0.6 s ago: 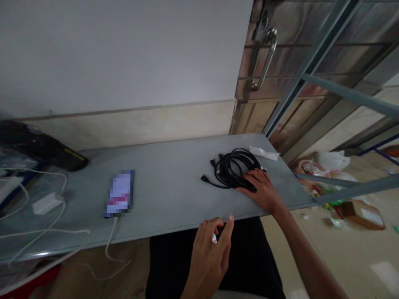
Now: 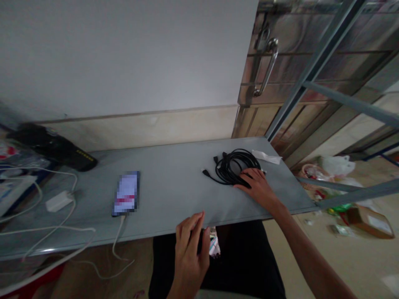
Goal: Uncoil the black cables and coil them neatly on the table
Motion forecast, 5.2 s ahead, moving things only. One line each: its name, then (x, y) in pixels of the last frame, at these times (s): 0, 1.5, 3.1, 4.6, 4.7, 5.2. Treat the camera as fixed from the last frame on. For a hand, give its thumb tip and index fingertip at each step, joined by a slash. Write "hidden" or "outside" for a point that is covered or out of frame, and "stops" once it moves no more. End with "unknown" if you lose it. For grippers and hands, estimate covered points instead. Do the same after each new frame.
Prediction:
black cable: (239, 169) (220, 118) (232, 192) (185, 194) (185, 193) (181, 188)
left hand: (205, 231)/(207, 216) (174, 211)/(185, 198) (108, 208)/(131, 199) (175, 199)/(159, 188) (176, 201)/(164, 188) (187, 206)/(189, 203)

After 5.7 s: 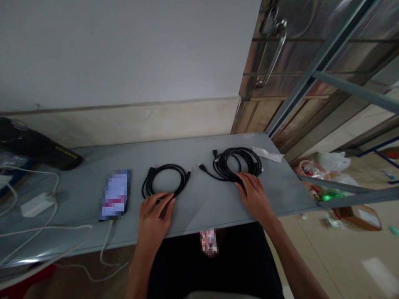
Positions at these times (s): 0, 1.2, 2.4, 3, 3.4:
black cable: (239, 164) (277, 140) (204, 207) (210, 199) (211, 195)
left hand: (174, 202)/(176, 196) (166, 202)/(164, 196) (204, 223)/(206, 212) (208, 238)/(214, 229) (221, 240)/(223, 235)
right hand: (237, 184)/(234, 174) (296, 143)/(282, 152) (212, 224)/(213, 226) (216, 209)/(214, 211) (212, 204)/(212, 210)

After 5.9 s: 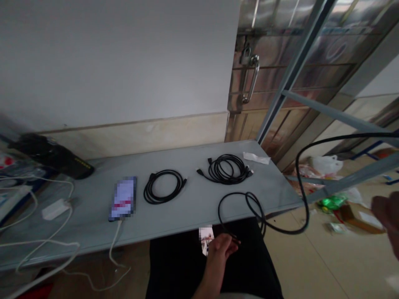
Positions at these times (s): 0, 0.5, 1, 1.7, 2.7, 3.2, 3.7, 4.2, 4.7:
black cable: (274, 226) (241, 199) (219, 196) (189, 198) (166, 179) stops
black cable: (228, 169) (228, 169) (228, 169) (228, 169) (228, 169) (228, 169) (228, 169) (228, 168) (240, 158)
left hand: (229, 237)/(233, 241) (88, 239)/(108, 245) (159, 215)/(163, 205) (171, 201)/(167, 194) (176, 196)/(177, 186) (175, 197)/(178, 188) (177, 196)/(176, 186) (173, 196)/(175, 186) (172, 196)/(174, 187)

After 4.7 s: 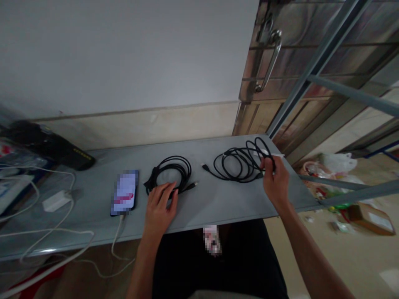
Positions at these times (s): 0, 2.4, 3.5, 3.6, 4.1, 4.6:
black cable: (254, 155) (244, 196) (226, 207) (224, 207) (211, 191) (174, 170)
left hand: (176, 193)/(178, 184) (111, 208)/(126, 196) (207, 195)/(215, 188) (213, 194)/(221, 186) (195, 187)/(202, 193) (166, 179)/(163, 174)
right hand: (268, 159)/(263, 165) outside (278, 225)/(257, 216) (254, 219)/(241, 214) (204, 223)/(207, 215) (189, 183)/(186, 185)

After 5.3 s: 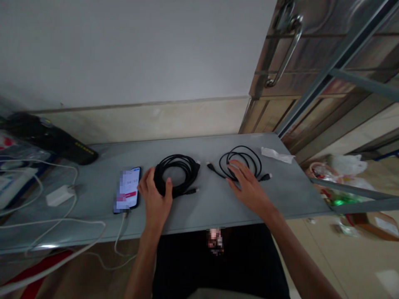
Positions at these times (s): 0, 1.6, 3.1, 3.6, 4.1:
black cable: (240, 164) (240, 164) (238, 166) (241, 167) (258, 214)
left hand: (170, 180)/(157, 168) (187, 191)/(183, 180) (248, 183)/(245, 184) (255, 176)/(252, 177) (255, 207)/(253, 212)
right hand: (229, 179)/(225, 167) (218, 239)/(220, 234) (214, 234)/(217, 229) (222, 227)/(219, 228) (259, 251)/(246, 231)

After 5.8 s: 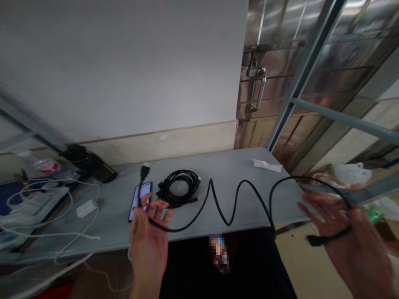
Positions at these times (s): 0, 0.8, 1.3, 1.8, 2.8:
black cable: (236, 203) (198, 205) (180, 185) (206, 192) (237, 184)
left hand: (140, 206)/(148, 196) (172, 197)/(176, 190) (172, 191)/(160, 181) (173, 207)/(171, 195) (176, 207)/(173, 199)

